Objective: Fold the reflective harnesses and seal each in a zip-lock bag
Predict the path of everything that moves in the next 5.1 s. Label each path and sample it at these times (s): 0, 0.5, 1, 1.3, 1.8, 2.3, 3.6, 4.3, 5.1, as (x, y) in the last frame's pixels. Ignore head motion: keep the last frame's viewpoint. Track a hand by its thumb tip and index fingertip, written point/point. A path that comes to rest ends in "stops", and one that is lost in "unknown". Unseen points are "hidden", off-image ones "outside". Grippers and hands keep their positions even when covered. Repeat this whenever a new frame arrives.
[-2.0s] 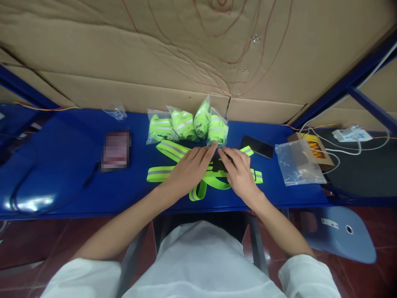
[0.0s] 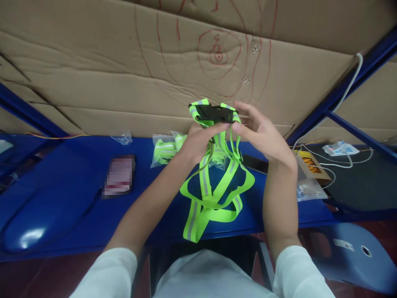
neon green reflective harness: (217, 161) (215, 162) (215, 162) (214, 159) (220, 165) (233, 159) (219, 163) (223, 144) (209, 141)
left hand: (232, 125)/(228, 120) (227, 127)/(224, 118) (222, 125)/(213, 110) (225, 140)/(224, 118) (247, 141)/(236, 127) (224, 150)/(228, 137) (218, 107)/(239, 125) (225, 116)/(235, 122) (212, 122)/(203, 95)
right hand: (230, 129)/(226, 105) (240, 109)/(236, 93) (225, 134)/(221, 109) (226, 123)/(220, 113) (229, 127)/(223, 114) (259, 107)/(255, 100) (240, 122)/(228, 115) (234, 120)/(234, 115) unknown

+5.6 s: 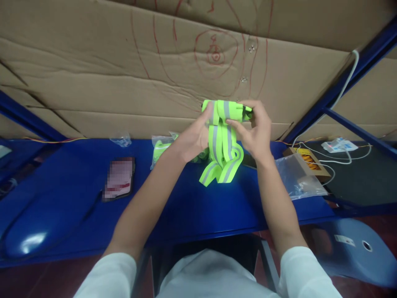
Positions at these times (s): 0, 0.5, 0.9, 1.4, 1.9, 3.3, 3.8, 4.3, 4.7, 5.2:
neon green reflective harness: (223, 134) (217, 131) (231, 115) (227, 114) (215, 132) (213, 119) (229, 121) (289, 166) (318, 187) (242, 209)
clear zip-lock bag: (300, 177) (300, 177) (300, 177) (300, 177) (300, 177) (300, 177) (300, 177) (300, 177) (282, 173) (229, 165)
left hand: (218, 103)/(232, 112) (218, 134)/(203, 91) (221, 135)/(214, 88) (241, 147)/(238, 127) unknown
right hand: (229, 119)/(234, 106) (225, 129)/(221, 113) (240, 113)/(238, 96) (233, 114)/(241, 92) (238, 125)/(224, 110) (230, 115)/(229, 90) (231, 134)/(232, 102) unknown

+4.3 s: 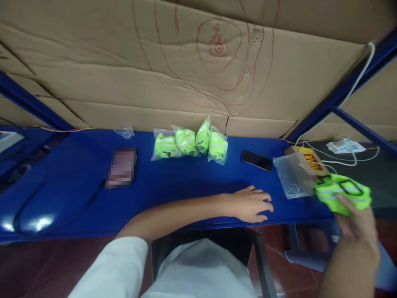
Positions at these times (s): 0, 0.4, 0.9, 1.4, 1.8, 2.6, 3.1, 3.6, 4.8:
neon green reflective harness: (286, 164) (316, 187) (236, 204) (223, 207) (237, 194) (242, 188) (243, 190) (227, 184) (224, 185)
clear zip-lock bag: (294, 175) (278, 171) (225, 159) (218, 161) (219, 158) (218, 153) (207, 162) (203, 155) (195, 152)
left hand: (267, 218)/(271, 212) (266, 204)/(267, 186) (219, 178)/(214, 179) (215, 176)/(213, 179) (214, 181)/(214, 180) (221, 193)/(227, 191) (223, 203)/(228, 203) (220, 186)/(220, 166) (219, 182)/(223, 171)

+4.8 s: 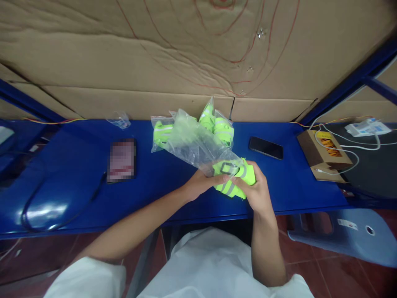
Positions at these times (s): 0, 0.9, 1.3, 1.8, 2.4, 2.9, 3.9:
neon green reflective harness: (233, 177) (230, 182) (232, 180) (226, 175) (217, 163) (212, 156) (217, 161)
clear zip-lock bag: (200, 146) (214, 135) (212, 136) (210, 131) (206, 130) (196, 133) (219, 160)
left hand: (228, 175)/(231, 162) (233, 182)/(233, 163) (233, 182)/(232, 166) (225, 178)/(228, 161) (221, 164)/(221, 154) (218, 159)/(221, 157) (230, 175)/(243, 185)
right hand: (231, 176)/(239, 164) (231, 178)/(242, 160) (239, 177)/(248, 170) (229, 179)/(231, 169) (222, 172)/(223, 158) (218, 166)/(231, 164) (228, 168)/(236, 166)

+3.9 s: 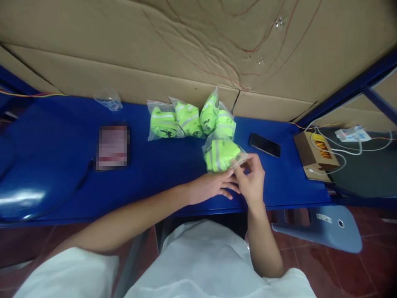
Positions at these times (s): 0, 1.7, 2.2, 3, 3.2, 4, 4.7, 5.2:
neon green reflective harness: (221, 155) (216, 167) (209, 166) (203, 177) stops
clear zip-lock bag: (223, 155) (219, 161) (211, 156) (205, 170) stops
left hand: (235, 170)/(245, 180) (227, 182)/(220, 139) (218, 159)/(218, 134) (204, 144)/(209, 141) (205, 143)/(205, 146) (203, 142)/(208, 146) (205, 144)/(206, 147) (206, 147)/(207, 151)

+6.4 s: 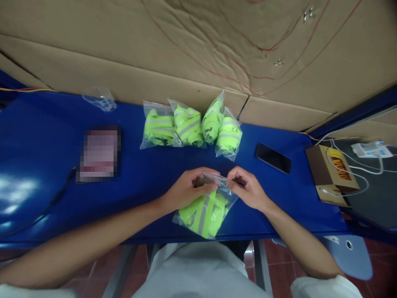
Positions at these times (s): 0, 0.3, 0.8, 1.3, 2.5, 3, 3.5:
neon green reflective harness: (203, 213) (203, 218) (203, 228) (204, 239) (236, 187) (244, 144) (250, 147)
clear zip-lock bag: (205, 207) (205, 211) (205, 221) (206, 233) (242, 184) (246, 140) (252, 144)
left hand: (219, 187)/(219, 175) (219, 191)/(219, 174) (220, 203)/(222, 170) (223, 215)/(221, 169) (219, 199)/(222, 173) (215, 178)/(216, 154) (246, 258)/(265, 247)
right hand: (226, 180)/(229, 182) (224, 185)/(226, 186) (220, 193)/(222, 193) (217, 195)/(217, 195) (260, 158)/(259, 156) (262, 114)/(261, 117) (195, 177)/(194, 169)

